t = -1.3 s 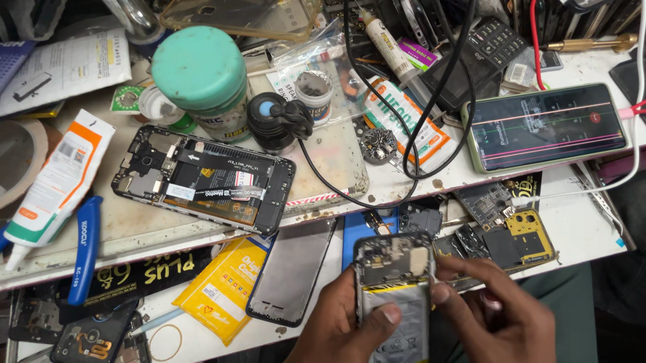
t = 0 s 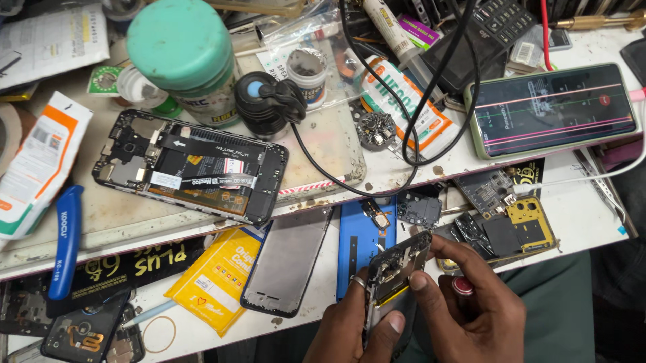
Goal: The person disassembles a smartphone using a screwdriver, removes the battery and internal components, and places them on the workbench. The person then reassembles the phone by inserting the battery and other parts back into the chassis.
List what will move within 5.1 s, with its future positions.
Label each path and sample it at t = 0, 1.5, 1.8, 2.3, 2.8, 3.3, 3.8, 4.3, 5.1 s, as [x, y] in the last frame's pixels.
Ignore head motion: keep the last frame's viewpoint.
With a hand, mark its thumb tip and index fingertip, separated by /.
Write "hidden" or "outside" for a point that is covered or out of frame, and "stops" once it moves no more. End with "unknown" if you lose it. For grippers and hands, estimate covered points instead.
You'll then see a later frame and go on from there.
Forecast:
opened smartphone with white battery: [396, 297] [340, 297] [328, 297] [328, 295] [385, 289] [422, 355] [397, 326] [417, 336] [420, 341]
silver screwdriver with red cap: [462, 288] hidden hidden hidden [485, 341] [494, 342] [503, 343] [513, 344] [507, 346]
small black speaker cover: [424, 191] [424, 191] [393, 202] [399, 211] [419, 248] [440, 286] [461, 325] [442, 311] [434, 307]
left hand: [394, 313]/[379, 264] [351, 270]/[350, 255] [325, 267]/[331, 255] [316, 268]/[322, 254] [355, 265]/[366, 249] outside/[423, 356] [413, 316]/[412, 279] [401, 299]/[415, 296] [426, 322]/[424, 303]
right hand: [420, 276]/[428, 242] [398, 250]/[406, 238] [375, 225]/[387, 214] [400, 233]/[405, 235] [447, 328]/[446, 312] [470, 356]/[471, 336] [515, 324]/[482, 315] [470, 313]/[466, 296] [464, 309]/[469, 298]

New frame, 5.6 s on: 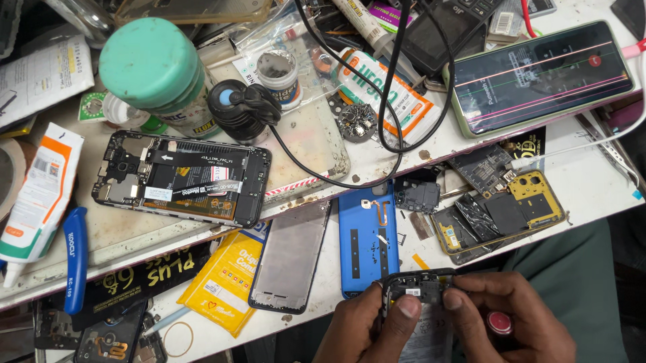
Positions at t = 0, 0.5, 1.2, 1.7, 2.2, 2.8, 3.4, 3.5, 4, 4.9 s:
opened smartphone with white battery: [418, 327] [421, 329] [425, 328] [417, 336] [411, 333] [369, 322] [331, 322] [329, 323] [337, 321] [364, 320]
silver screwdriver with red cap: [499, 325] [491, 316] [511, 327] [508, 340] [494, 335] [503, 282] [459, 245] [457, 245] [459, 242] hidden
small black speaker cover: [418, 289] [420, 295] [427, 302] [420, 319] [414, 303] [367, 276] [320, 266] [316, 267] [322, 255] [332, 264]
left hand: [410, 299]/[417, 291] [406, 302]/[421, 291] [414, 310]/[411, 305] [426, 326]/[415, 322] [413, 300]/[416, 319] [384, 282]/[389, 279] [336, 268]/[343, 272] [332, 268]/[340, 271] [336, 258]/[348, 261] [344, 265]/[358, 266]
right hand: [455, 294]/[464, 283] [449, 301]/[453, 279] [463, 326]/[458, 308] [447, 329]/[456, 322] [441, 338]/[443, 313] [489, 287]/[480, 270] [452, 247]/[463, 234] [447, 251]/[461, 234] [448, 251]/[477, 246] [411, 335]/[418, 340]

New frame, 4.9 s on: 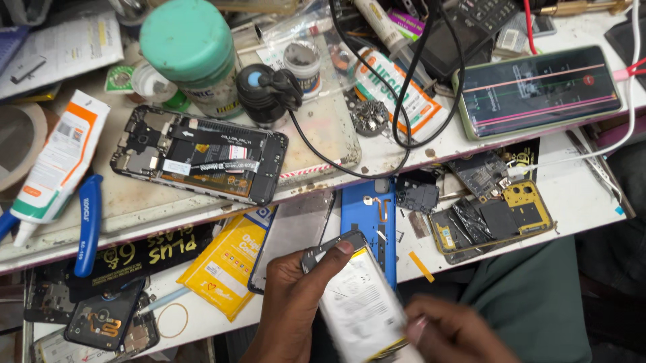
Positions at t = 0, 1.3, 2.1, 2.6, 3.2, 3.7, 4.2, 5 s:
opened smartphone with white battery: [361, 306] [463, 337] [391, 291] [399, 295] [401, 297] [397, 300] [402, 310] [391, 311]
silver screwdriver with red cap: hidden [448, 198] [550, 252] [503, 311] [511, 295] [498, 308] [482, 303] [471, 295]
black motherboard cover with camera window: [417, 195] [415, 194] [472, 222] [430, 274] [422, 265] [404, 267] [406, 285] [394, 281]
left hand: [345, 252]/[358, 255] [390, 344]/[406, 337] [354, 332]/[369, 275] [398, 296]/[384, 263] [387, 274]/[387, 273] [388, 274]/[387, 274] [396, 283]/[397, 268] [408, 290]/[408, 278]
right hand: [400, 329]/[407, 335] [417, 199]/[436, 184] [491, 243]/[505, 229] [456, 288]/[462, 275] [465, 274]/[467, 261] [440, 279]/[457, 267] [434, 293]/[433, 278] [444, 281]/[427, 275]

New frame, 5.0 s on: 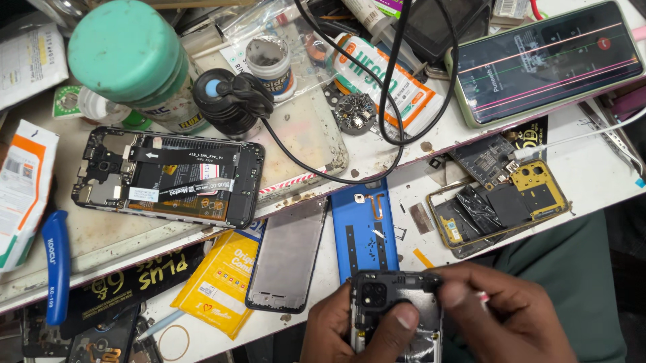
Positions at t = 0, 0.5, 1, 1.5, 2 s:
opened smartphone with white battery: [396, 328] [346, 306] [330, 305] [332, 308] [339, 307]
silver screwdriver with red cap: [483, 300] [518, 252] [469, 242] [436, 249] [470, 249]
black motherboard cover with camera window: [396, 294] [335, 254] [315, 254] [319, 255] [326, 255]
left hand: [411, 310]/[411, 291] [348, 260]/[354, 252] [326, 255]/[333, 251] [330, 255]/[335, 255] [336, 258]/[344, 253]
right hand: [452, 287]/[433, 280] [526, 243]/[530, 231] [451, 243]/[473, 236] [418, 251]/[437, 248] [473, 241]/[495, 235]

